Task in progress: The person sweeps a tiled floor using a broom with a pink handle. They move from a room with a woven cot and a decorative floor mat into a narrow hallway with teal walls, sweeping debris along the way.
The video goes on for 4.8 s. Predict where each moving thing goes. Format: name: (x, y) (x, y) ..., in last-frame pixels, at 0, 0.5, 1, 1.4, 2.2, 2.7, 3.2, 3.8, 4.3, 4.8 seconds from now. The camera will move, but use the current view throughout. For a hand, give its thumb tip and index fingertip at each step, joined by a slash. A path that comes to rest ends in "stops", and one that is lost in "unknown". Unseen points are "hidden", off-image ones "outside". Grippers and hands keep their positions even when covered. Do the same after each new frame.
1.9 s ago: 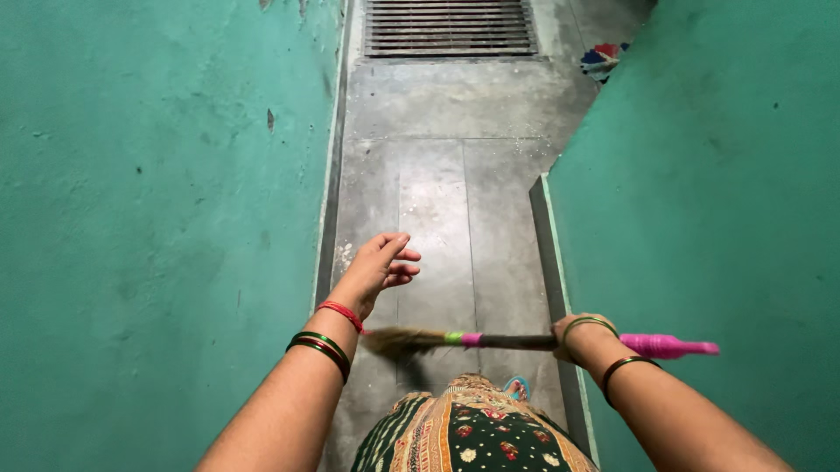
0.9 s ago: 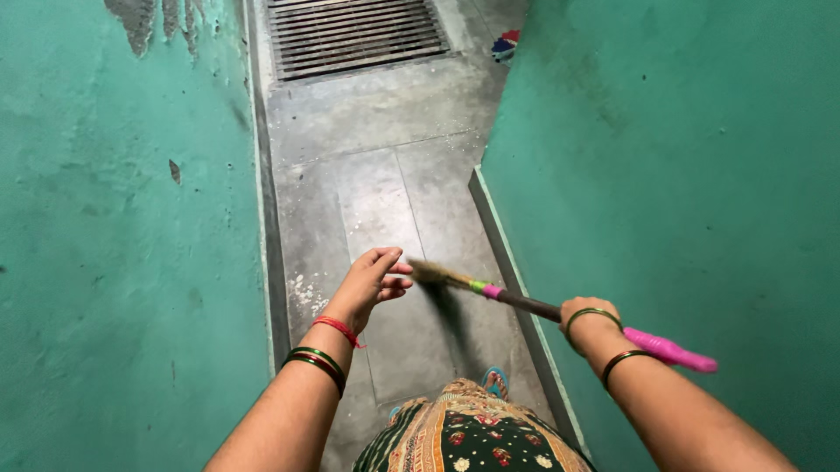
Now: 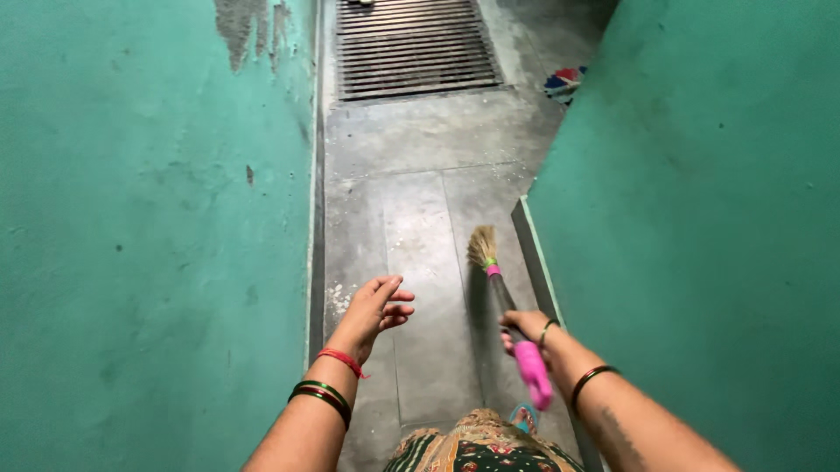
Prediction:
grass broom with pink handle: (508, 305) (414, 330) (438, 309) (449, 302) (477, 273) (522, 229) (557, 248) (544, 235) (575, 222) (538, 258)
left hand: (395, 279)/(401, 282) (290, 333)/(302, 334) (289, 324)/(300, 325) (307, 305)/(316, 309) (357, 287)/(363, 290) (414, 263)/(416, 267) (456, 219)/(456, 224) (460, 220)/(460, 225) (469, 210)/(468, 216) (453, 219)/(451, 224)
right hand: (501, 320)/(503, 327) (394, 315)/(398, 321) (421, 304)/(422, 309) (429, 308)/(431, 311) (475, 288)/(479, 291) (526, 241)/(528, 243) (572, 241)/(560, 247) (562, 239)/(547, 235) (589, 232)/(588, 236) (553, 253)/(546, 258)

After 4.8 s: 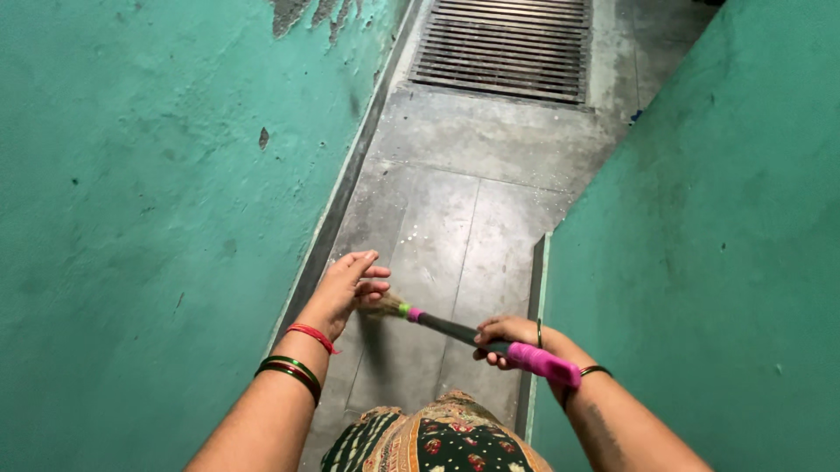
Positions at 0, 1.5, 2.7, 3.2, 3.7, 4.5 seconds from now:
grass broom with pink handle: (466, 334) (336, 305) (275, 314) (293, 262) (306, 267) (287, 256)
left hand: (370, 256)/(376, 258) (213, 282)/(227, 286) (136, 245)/(155, 250) (123, 244)/(142, 248) (150, 194)/(170, 200) (144, 180)/(163, 187)
right hand: (482, 338)/(478, 338) (347, 317)/(348, 323) (291, 311)/(294, 316) (300, 274)/(304, 278) (317, 274)/(322, 277) (291, 268)/(298, 272)

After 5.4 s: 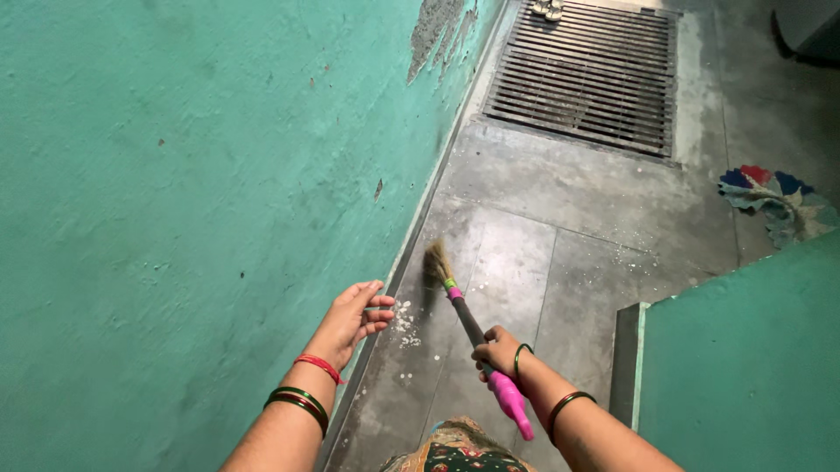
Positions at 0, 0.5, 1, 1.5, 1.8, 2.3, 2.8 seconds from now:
grass broom with pink handle: (474, 332) (508, 318) (486, 339) (543, 337) (528, 362) (581, 355) (597, 386)
left hand: (375, 285)/(383, 287) (369, 287)/(376, 289) (387, 285)/(394, 288) (402, 295)/(407, 300) (437, 294)/(442, 296) (450, 297)/(454, 300) (466, 298)/(469, 301)
right hand: (476, 355)/(484, 340) (510, 333)/(512, 338) (498, 352)/(496, 352) (539, 360)/(543, 362) (544, 378)/(542, 372) (582, 381)/(589, 371) (608, 407)/(606, 411)

